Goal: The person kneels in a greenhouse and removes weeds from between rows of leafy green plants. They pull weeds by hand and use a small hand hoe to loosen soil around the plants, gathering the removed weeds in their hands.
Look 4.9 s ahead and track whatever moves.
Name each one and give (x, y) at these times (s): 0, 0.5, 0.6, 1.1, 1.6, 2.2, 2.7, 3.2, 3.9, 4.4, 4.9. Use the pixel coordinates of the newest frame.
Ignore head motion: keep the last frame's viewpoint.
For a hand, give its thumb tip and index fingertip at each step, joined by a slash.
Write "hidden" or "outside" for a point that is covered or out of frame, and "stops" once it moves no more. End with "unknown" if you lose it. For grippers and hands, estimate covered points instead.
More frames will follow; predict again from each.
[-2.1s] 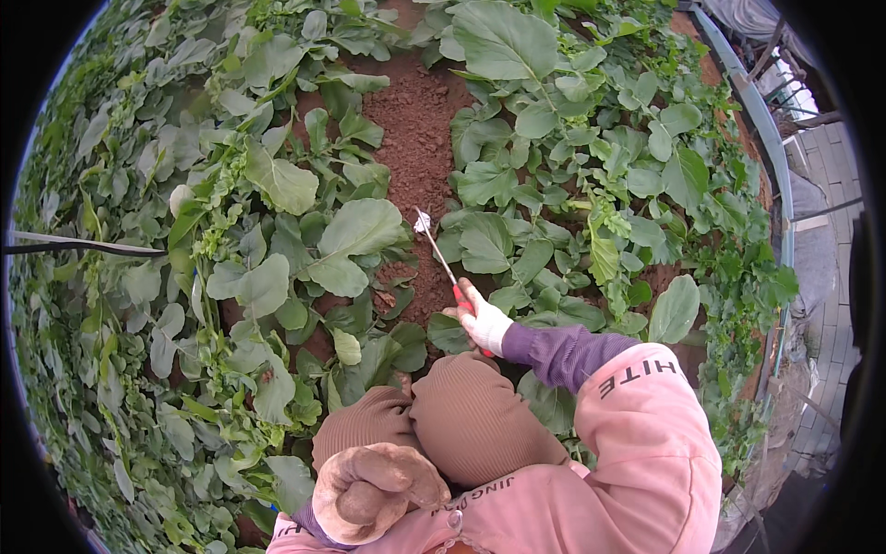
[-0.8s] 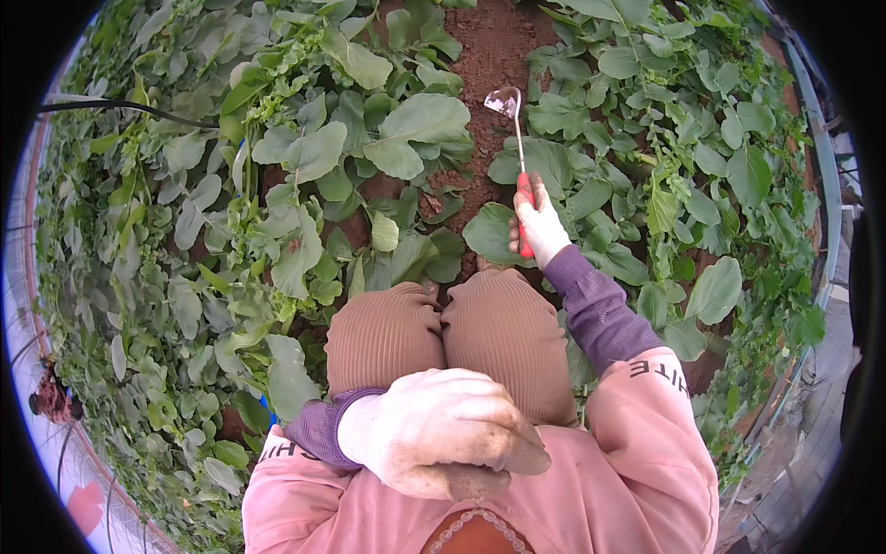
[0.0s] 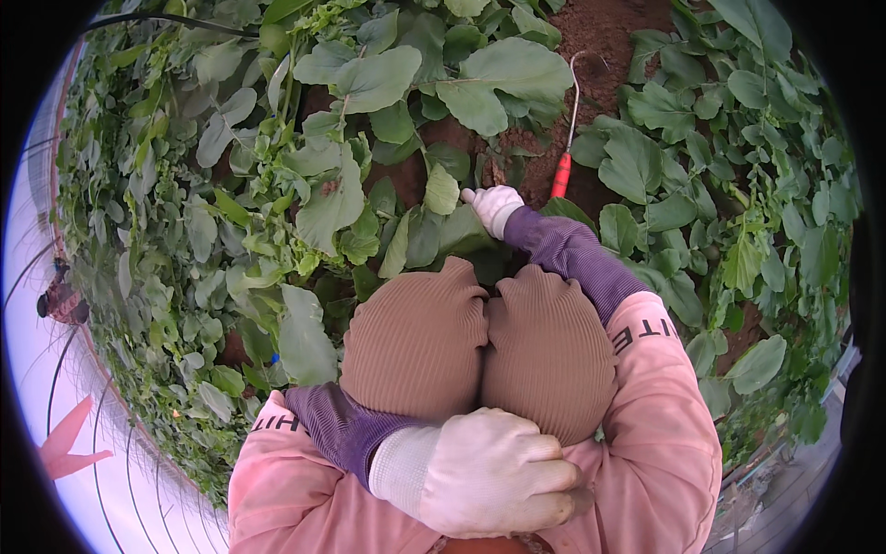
bunch of leafy green stalks: hidden hidden hidden hidden (413, 203) (420, 211) (404, 216) (395, 323) (464, 190) (483, 175) (664, 235)
left hand: (529, 512)/(577, 494) (514, 532)/(555, 510) (512, 531)/(548, 510) (385, 427)/(396, 412) (390, 233)/(387, 209) (385, 240)/(388, 226) (370, 265)/(366, 216) (295, 295)/(295, 277) (426, 217)/(432, 198) (462, 186)/(462, 168) (740, 42)/(711, 6)
right hand: (477, 208)/(473, 203) (522, 269)/(519, 258) (523, 269)/(522, 257) (550, 160)/(540, 152) (558, 228)/(545, 209) (579, 231)/(576, 186) (560, 232)/(555, 186) (524, 276)/(531, 112) (649, 193)/(646, 145) (679, 214)/(679, 187) (658, 203)/(655, 178)

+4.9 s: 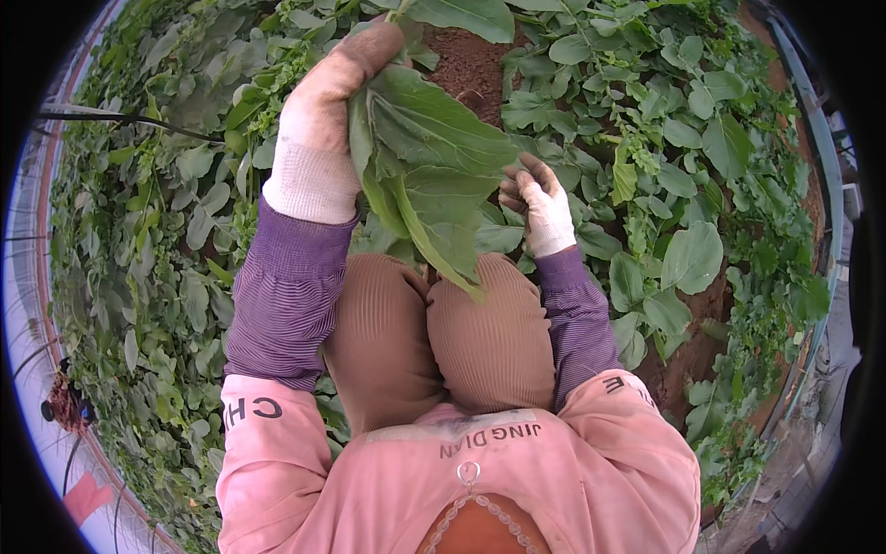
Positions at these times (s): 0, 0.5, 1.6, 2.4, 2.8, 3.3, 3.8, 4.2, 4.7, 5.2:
small hand hoe with red handle: (468, 166) (468, 166) (468, 166) (468, 166) (468, 166) (468, 166) (468, 166) (471, 162) (470, 147) (488, 176)
bunch of leafy green stalks: (422, 152) (412, 210) (407, 214) (430, 132) (388, 152) hidden hidden hidden hidden hidden
left hand: (373, 56)/(398, 37) (384, 187)/(385, 162) (380, 193)/(371, 143) (365, 171)/(397, 122) (325, 136)/(315, 66) (331, 220)/(338, 177) (412, 338)/(425, 308) (382, 347)/(392, 339) (339, 293)/(374, 281) (321, 298)/(374, 289)
right hand: (524, 172)/(523, 158) (574, 143)/(584, 143) (551, 109)/(561, 101) (446, 172)/(459, 101) (385, 259)/(373, 107) unknown

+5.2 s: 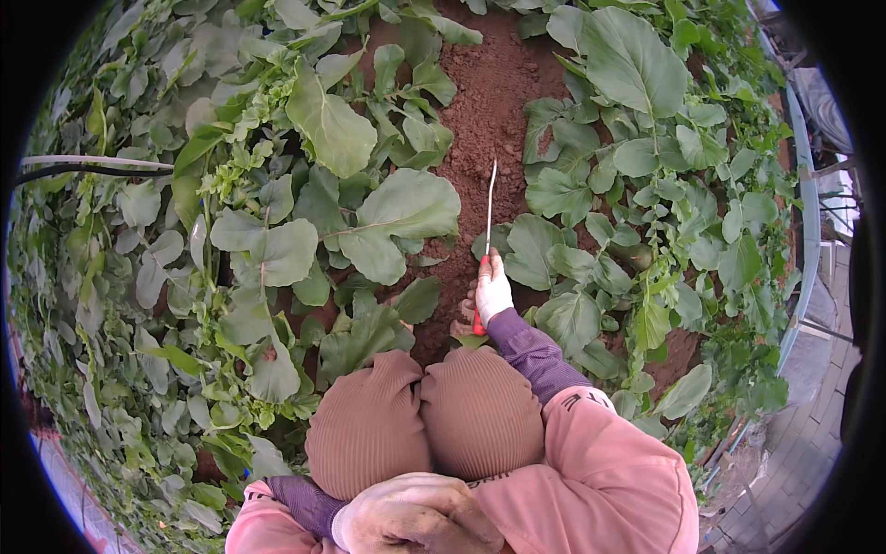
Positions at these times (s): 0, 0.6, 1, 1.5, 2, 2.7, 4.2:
small hand hoe with red handle: (489, 247) (503, 165) (512, 131) (487, 172) (512, 223) (533, 226) (571, 331)
left hand: outside outside outside/(458, 550) outside/(458, 550) outside outside (532, 303)/(513, 230)
right hand: (484, 257)/(491, 244) (500, 184)/(508, 176) (502, 151)/(518, 141) (490, 194)/(499, 180) (520, 253)/(527, 235) (517, 275)/(538, 251) (607, 354)/(616, 350)

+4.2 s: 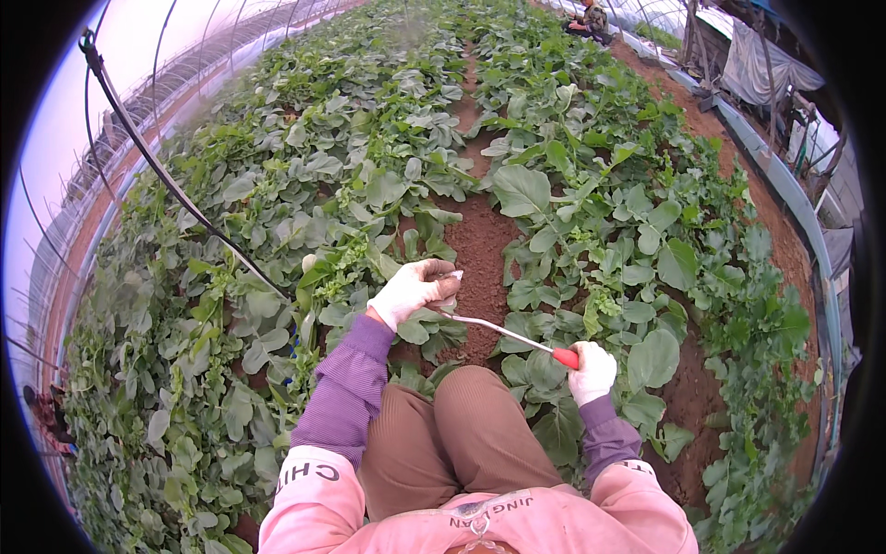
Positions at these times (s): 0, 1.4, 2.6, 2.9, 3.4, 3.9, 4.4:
small hand hoe with red handle: (526, 341) (540, 332) (539, 333) (538, 338) (534, 334) (554, 337) (540, 315)
left hand: (454, 281)/(452, 271) (442, 288)/(450, 271) (455, 296)/(453, 266) (445, 279)/(452, 268) (445, 272)/(456, 263) (475, 292)/(495, 286) (431, 256)/(424, 249)
right hand: (572, 360)/(573, 350) (589, 354)/(591, 342) (594, 352)/(591, 341) (584, 357)/(584, 348) (574, 358)/(574, 347) (570, 359)/(571, 349) (567, 345)/(569, 334)

